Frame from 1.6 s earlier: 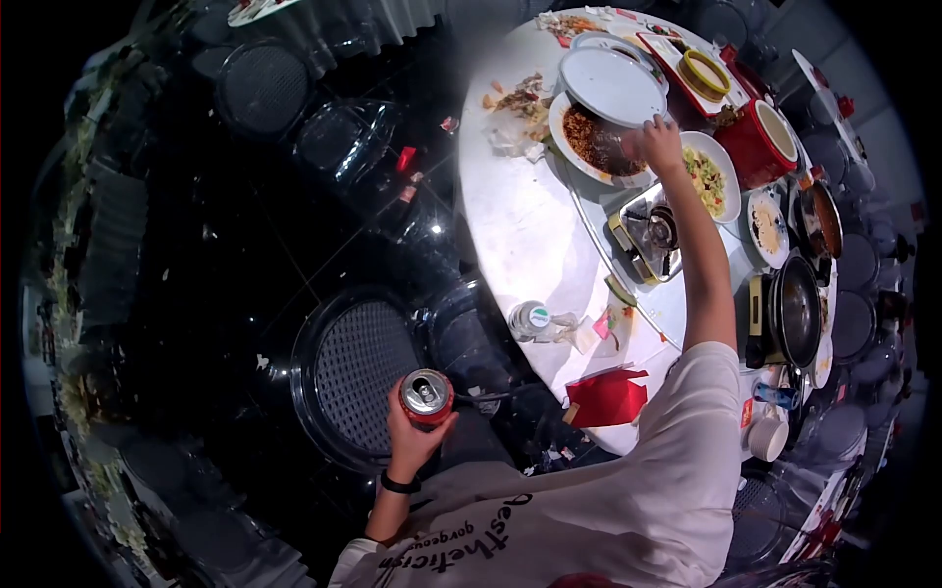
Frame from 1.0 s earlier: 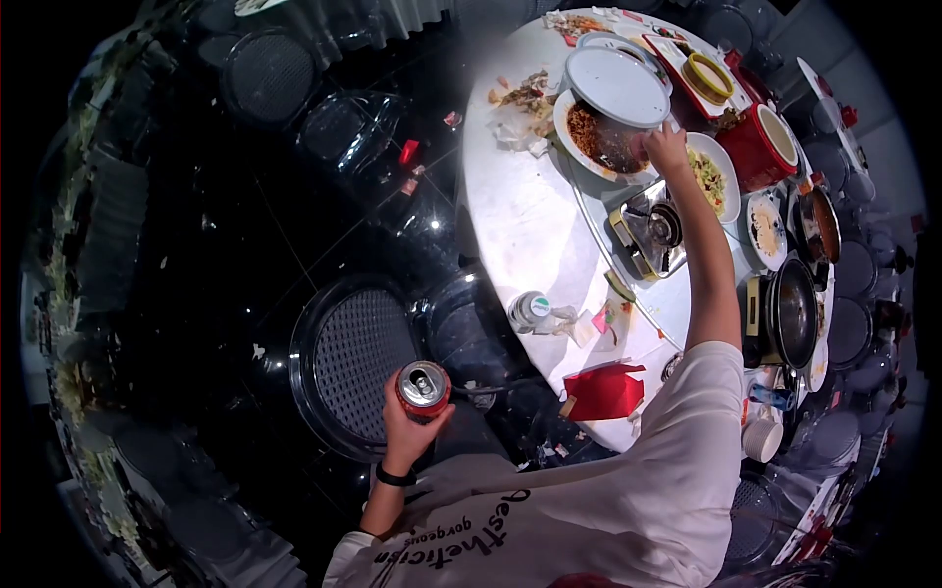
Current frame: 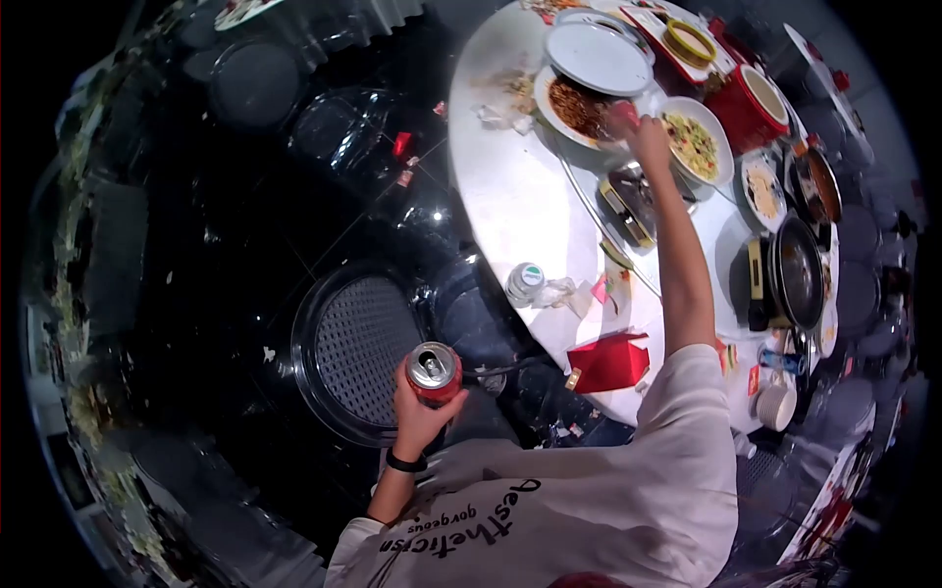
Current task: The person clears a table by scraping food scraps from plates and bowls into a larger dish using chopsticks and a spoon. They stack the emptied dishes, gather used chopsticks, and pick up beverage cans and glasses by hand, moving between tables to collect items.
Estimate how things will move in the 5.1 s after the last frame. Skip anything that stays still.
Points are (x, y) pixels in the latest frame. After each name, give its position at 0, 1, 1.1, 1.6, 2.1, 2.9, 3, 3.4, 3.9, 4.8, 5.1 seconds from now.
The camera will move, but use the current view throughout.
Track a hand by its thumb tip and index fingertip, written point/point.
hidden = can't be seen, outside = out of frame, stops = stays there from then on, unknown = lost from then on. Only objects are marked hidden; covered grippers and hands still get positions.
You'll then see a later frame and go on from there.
red drink can: (434, 373) (602, 116) (588, 108) (599, 80) (592, 80) (677, 138) (701, 167) (724, 365) (716, 386) (709, 396) (709, 396)
red drink can: (623, 119) (665, 365) (663, 369) (662, 367) (662, 367) (662, 367) (662, 367) (715, 405) (730, 410) stops
plastic water bottle with green label: (525, 282) (525, 282) (525, 282) (525, 282) (525, 282) (525, 282) (525, 282) (525, 282) (525, 282) (583, 304) (702, 435)
left hand: (464, 394)/(418, 354) (598, 141)/(596, 104) (570, 120)/(582, 96) (605, 94)/(607, 89) (600, 97)/(590, 94) (662, 141)/(663, 129) (690, 174)/(689, 156) (721, 384)/(729, 367) (713, 394)/(728, 366) (447, 395)/(444, 375) (444, 397)/(445, 380)
right hand: (628, 127)/(641, 121) (667, 377)/(679, 368) (665, 377)/(681, 369) (679, 412)/(701, 409) (672, 449)/(690, 445) (655, 415)/(679, 406) (664, 390)/(689, 380) (711, 411)/(727, 419) (700, 415)/(718, 420) (568, 314)/(620, 290) (695, 425)/(727, 438)

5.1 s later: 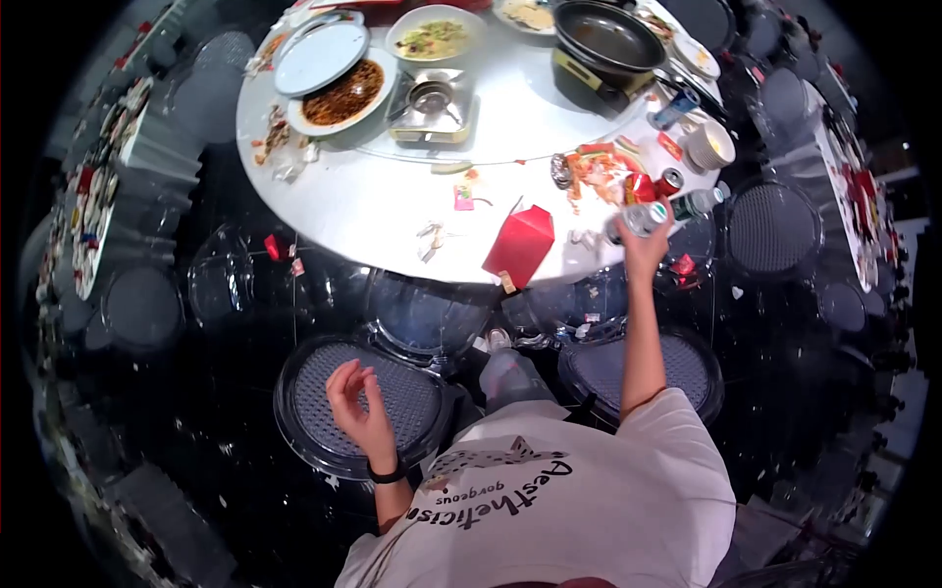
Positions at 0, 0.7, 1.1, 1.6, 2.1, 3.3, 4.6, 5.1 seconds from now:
left hand: (367, 379)/(352, 366) (286, 484)/(274, 477) (218, 500)/(212, 495) (193, 344)/(195, 336) (165, 328)/(166, 328) (154, 70)/(156, 68) outside outside
right hand: (619, 219)/(662, 201) (534, 244)/(517, 249) (432, 337)/(431, 335) (341, 297)/(338, 297) (223, 203)/(224, 205) (178, 38)/(180, 37) outside outside

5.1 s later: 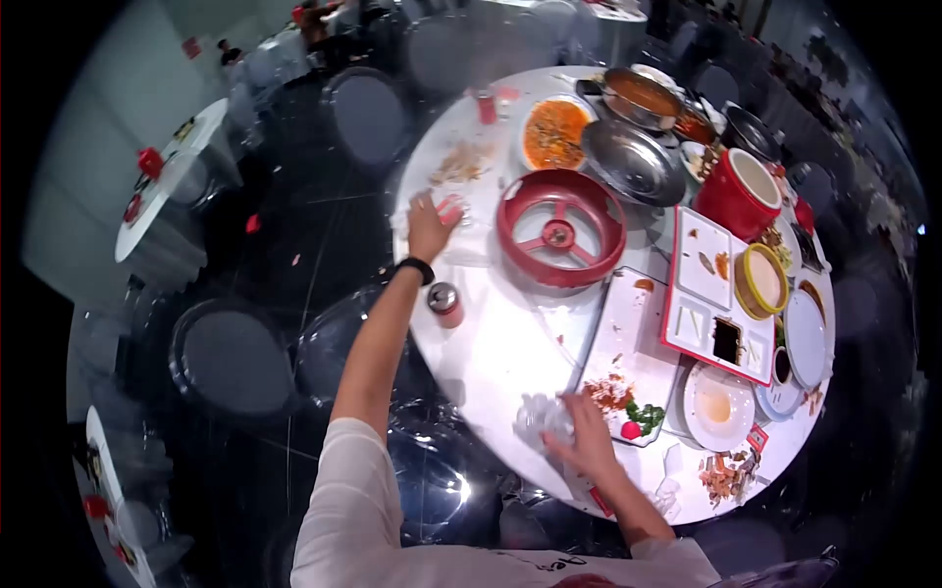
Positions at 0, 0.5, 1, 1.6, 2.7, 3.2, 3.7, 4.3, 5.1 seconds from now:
clear stemmed glass: (449, 215) (455, 202) (386, 568) outside hidden (829, 568) (842, 531) (884, 313) (814, 201)
clear stemmed glass: (542, 422) (559, 461) (553, 580) outside outside (835, 547) (864, 417) (860, 302) (803, 182)
left hand: (462, 215)/(434, 189) (470, 217)/(467, 179) (389, 572)/(365, 551) outside unknown
right hand: (546, 434)/(564, 399) (573, 482)/(599, 452) outside outside unknown

